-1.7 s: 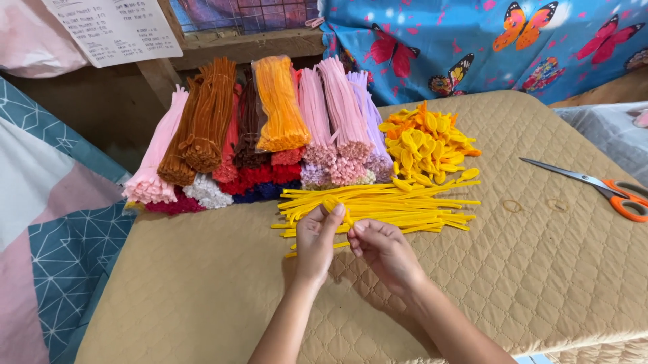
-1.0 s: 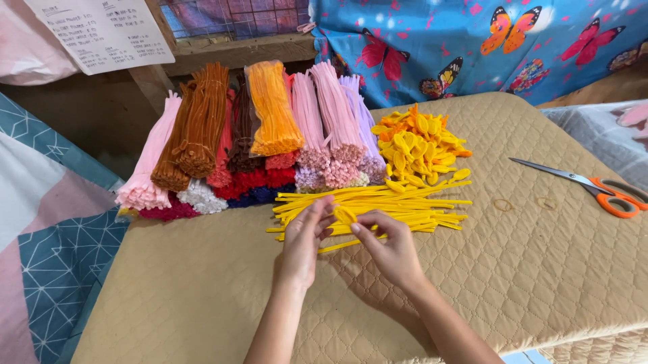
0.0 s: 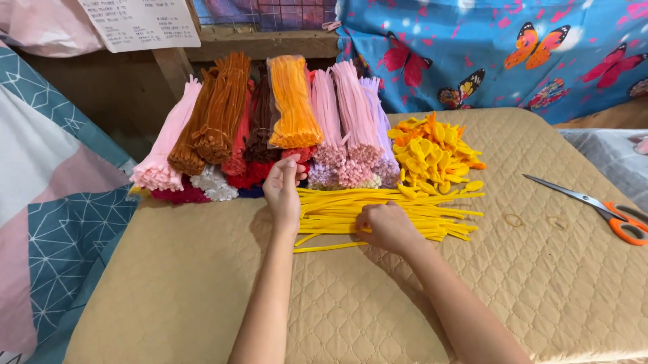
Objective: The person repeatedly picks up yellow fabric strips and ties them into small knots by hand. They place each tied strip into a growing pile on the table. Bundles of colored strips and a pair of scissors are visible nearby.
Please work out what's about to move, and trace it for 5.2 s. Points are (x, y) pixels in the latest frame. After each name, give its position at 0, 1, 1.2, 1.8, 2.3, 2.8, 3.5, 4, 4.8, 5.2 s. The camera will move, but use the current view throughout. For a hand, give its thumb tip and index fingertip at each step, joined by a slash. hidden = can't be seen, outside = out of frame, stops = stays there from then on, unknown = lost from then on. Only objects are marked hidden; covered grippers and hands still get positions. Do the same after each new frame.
yellow pipe cleaner strip: hidden (329, 183) (327, 174) (383, 229) (373, 222) (351, 201) (332, 192) (333, 194) (348, 207) (394, 184)
left hand: (293, 161)/(297, 156) (281, 163)/(288, 154) (268, 163)/(273, 154) (359, 185)/(362, 184) (366, 190)/(366, 185) (340, 178)/(347, 179) (304, 174)/(308, 169) (308, 175)/(312, 170) (343, 179)/(348, 180) (371, 191)/(361, 172)
right hand: (357, 234)/(359, 231) (376, 210)/(372, 209) (399, 189)/(396, 186) (388, 180)/(390, 175) (368, 200)/(366, 193) (366, 203)/(366, 187) (358, 210)/(361, 197) (355, 213)/(361, 200) (352, 220)/(349, 214) (384, 187)/(385, 194)

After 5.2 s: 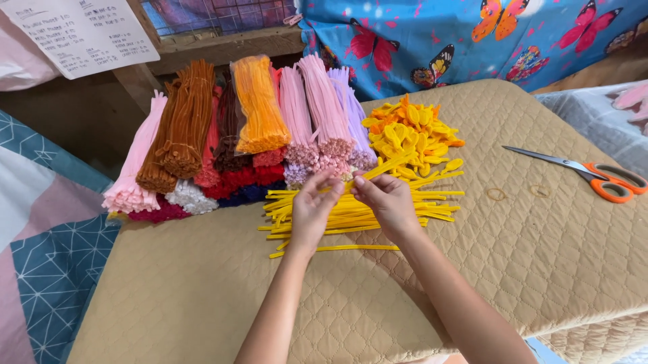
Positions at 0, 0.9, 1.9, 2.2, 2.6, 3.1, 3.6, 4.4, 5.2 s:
yellow pipe cleaner strip: (367, 176) (350, 180) (358, 197) (360, 189) (351, 183) (346, 193) (356, 199) (358, 197) (360, 184)
left hand: (342, 186)/(332, 168) (334, 182)/(334, 182) (342, 192)/(344, 192) (344, 194)/(346, 192) (335, 189)/(339, 188) (337, 195)/(342, 195) (349, 196)/(353, 195) (350, 197)/(353, 198) (359, 201)/(352, 186)
right hand: (356, 179)/(359, 187) (345, 189)/(347, 184) (350, 195)/(349, 193) (355, 191)/(352, 189) (344, 198)/(344, 193) (352, 196)/(345, 198) (358, 196)/(363, 201) (361, 199)/(363, 208) (361, 189)/(361, 196)

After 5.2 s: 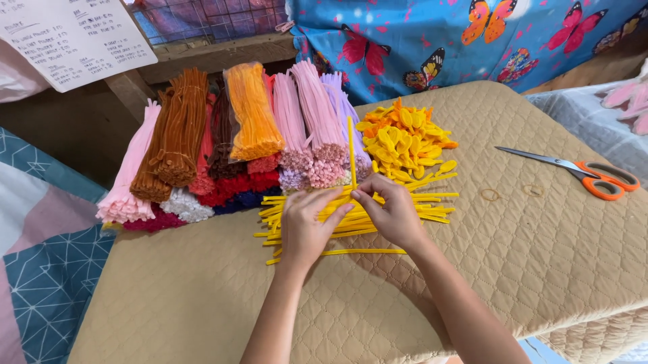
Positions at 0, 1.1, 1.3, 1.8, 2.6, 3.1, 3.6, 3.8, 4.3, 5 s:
yellow pipe cleaner strip: (352, 188) (344, 197) (342, 200) (342, 202) (351, 276) (338, 196) (361, 199) (356, 204) (355, 203) (356, 212)
left hand: (352, 205)/(345, 190) (341, 210)/(338, 213) (339, 203)/(341, 208) (339, 196)/(339, 203) (354, 271)/(352, 269) (341, 213)/(339, 211) (360, 221)/(355, 223) (352, 217)/(351, 219) (351, 218)/(348, 223) (353, 223)/(352, 226)
right hand: (354, 193)/(354, 200) (364, 189)/(358, 187) (361, 190)/(357, 186) (341, 206)/(343, 203) (364, 268)/(367, 270) (400, 156)/(407, 146) (370, 174)/(374, 170) (369, 172)/(372, 164) (355, 215)/(353, 201) (361, 224)/(373, 210)

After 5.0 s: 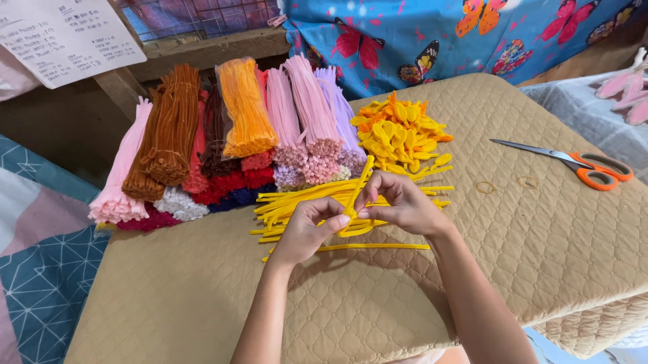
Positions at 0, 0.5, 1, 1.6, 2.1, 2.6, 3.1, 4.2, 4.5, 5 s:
yellow pipe cleaner strip: (351, 207) (344, 199) (342, 197) (354, 199) (350, 197) (345, 201) (337, 197) (338, 194) (336, 189) (340, 202)
left hand: (349, 218)/(348, 222) (342, 210)/(340, 213) (344, 210)/(343, 209) (353, 213)/(354, 214) (351, 208)/(355, 211) (352, 217)/(352, 219) (346, 199)/(351, 205) (351, 197)/(354, 202) (346, 196)/(350, 201) (352, 208)/(352, 212)
right hand: (357, 220)/(369, 205) (353, 206)/(354, 200) (347, 203)/(343, 196) (359, 185)/(353, 186) (349, 201)/(342, 199) (349, 205)/(344, 201) (351, 199)/(348, 194) (375, 170)/(374, 176) (344, 193)/(349, 190) (389, 162)/(380, 161)

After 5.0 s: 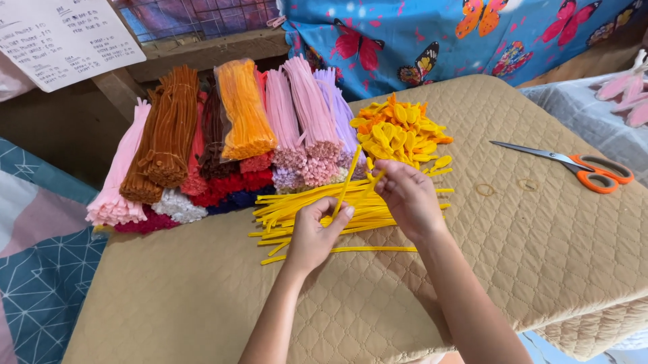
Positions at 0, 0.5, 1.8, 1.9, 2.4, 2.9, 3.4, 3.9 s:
yellow pipe cleaner strip: (339, 205) (339, 199) (340, 214) (341, 216) (328, 223) (332, 212) (334, 203) (326, 198)
left hand: (351, 211)/(351, 215) (349, 205)/(351, 207) (338, 220)/(340, 215) (336, 222)/(340, 217) (332, 224)/(332, 223) (332, 216)/(333, 212) (333, 201)/(332, 198) (319, 192)/(320, 197)
right hand: (388, 165)/(379, 163) (359, 187)/(360, 184) (362, 203)/(354, 215) (350, 214)/(350, 221) (342, 223)/(341, 220) (349, 204)/(344, 202) (354, 204)/(353, 203) (337, 207)/(334, 198)

